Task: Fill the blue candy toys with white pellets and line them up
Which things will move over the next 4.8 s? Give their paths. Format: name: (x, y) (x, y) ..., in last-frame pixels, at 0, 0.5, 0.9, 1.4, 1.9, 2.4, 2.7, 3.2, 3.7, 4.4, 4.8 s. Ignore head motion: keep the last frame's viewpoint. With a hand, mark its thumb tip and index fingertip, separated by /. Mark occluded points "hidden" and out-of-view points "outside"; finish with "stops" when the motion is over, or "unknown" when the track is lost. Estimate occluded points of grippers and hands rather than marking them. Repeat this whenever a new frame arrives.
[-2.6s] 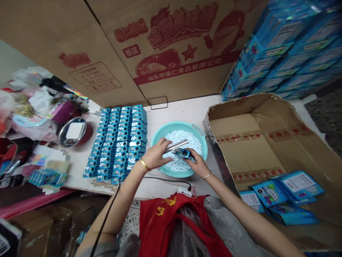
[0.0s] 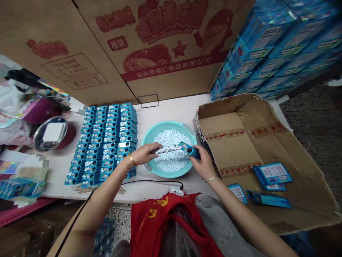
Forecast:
narrow metal scoop: (168, 149) (173, 148) (162, 139) (171, 159) (170, 148) (171, 143) (169, 145) (172, 160) (170, 145) (172, 145) (173, 163)
blue candy toy box: (189, 150) (181, 150) (183, 147) (188, 142) (181, 146) (182, 147) (186, 142) (186, 141) (178, 146) (185, 141) (186, 141)
left hand: (159, 156)/(165, 149) (163, 152)/(169, 151) (155, 142)/(159, 141) (168, 164)/(174, 161) (160, 154)/(165, 151) (161, 146)/(164, 145) (162, 149)/(166, 148) (168, 166)/(171, 160) (161, 151)/(166, 150) (165, 149)/(168, 149) (171, 167)/(177, 163)
right hand: (191, 156)/(192, 148) (185, 156)/(182, 148) (187, 154)/(186, 145) (189, 149)/(193, 142) (185, 152)/(183, 144) (185, 153)/(183, 145) (187, 148)/(188, 142) (188, 148)/(191, 141) (184, 153)/(181, 145) (186, 147)/(189, 140) (187, 147)/(191, 140)

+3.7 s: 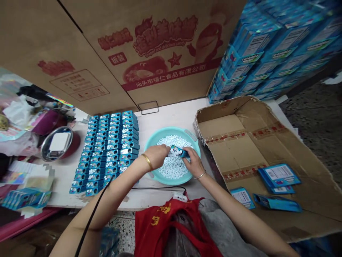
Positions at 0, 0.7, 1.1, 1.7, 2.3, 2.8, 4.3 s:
narrow metal scoop: (171, 151) (174, 150) (176, 168) (170, 155) (165, 147) (171, 166) (126, 189)
blue candy toy box: (179, 151) (185, 145) (186, 146) (183, 153) (186, 153) (188, 150) (122, 198)
left hand: (163, 157)/(168, 156) (167, 154)/(170, 154) (174, 173)/(179, 168) (162, 161)/(168, 157) (157, 155)/(161, 151) (168, 172)/(171, 166) (126, 198)/(126, 189)
right hand: (185, 158)/(182, 150) (187, 151)/(189, 145) (188, 151)/(192, 145) (187, 158)/(185, 150) (187, 158)/(188, 151) (188, 155)/(191, 149) (170, 197)/(169, 190)

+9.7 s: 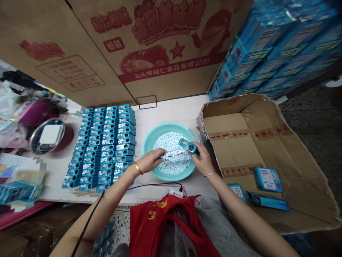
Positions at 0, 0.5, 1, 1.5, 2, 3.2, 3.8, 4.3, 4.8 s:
narrow metal scoop: (171, 154) (177, 148) (172, 146) (174, 162) (174, 150) (176, 165) (174, 151) (172, 154) (169, 140)
blue candy toy box: (188, 146) (181, 150) (190, 143) (191, 143) (179, 149) (189, 141) (180, 149) (177, 152) (168, 146)
left hand: (164, 160)/(168, 156) (172, 153)/(171, 155) (165, 151)/(169, 150) (165, 168)/(171, 162) (165, 154)/(169, 155) (168, 171)/(176, 166) (161, 156)/(168, 154) (161, 158)/(168, 154) (160, 146)/(159, 142)
right hand: (192, 152)/(190, 143) (186, 157)/(181, 147) (191, 149)/(193, 140) (191, 149)/(193, 141) (186, 156)/(180, 146) (189, 147)/(192, 139) (187, 156)/(181, 146) (183, 160)/(177, 149) (171, 144)/(172, 135)

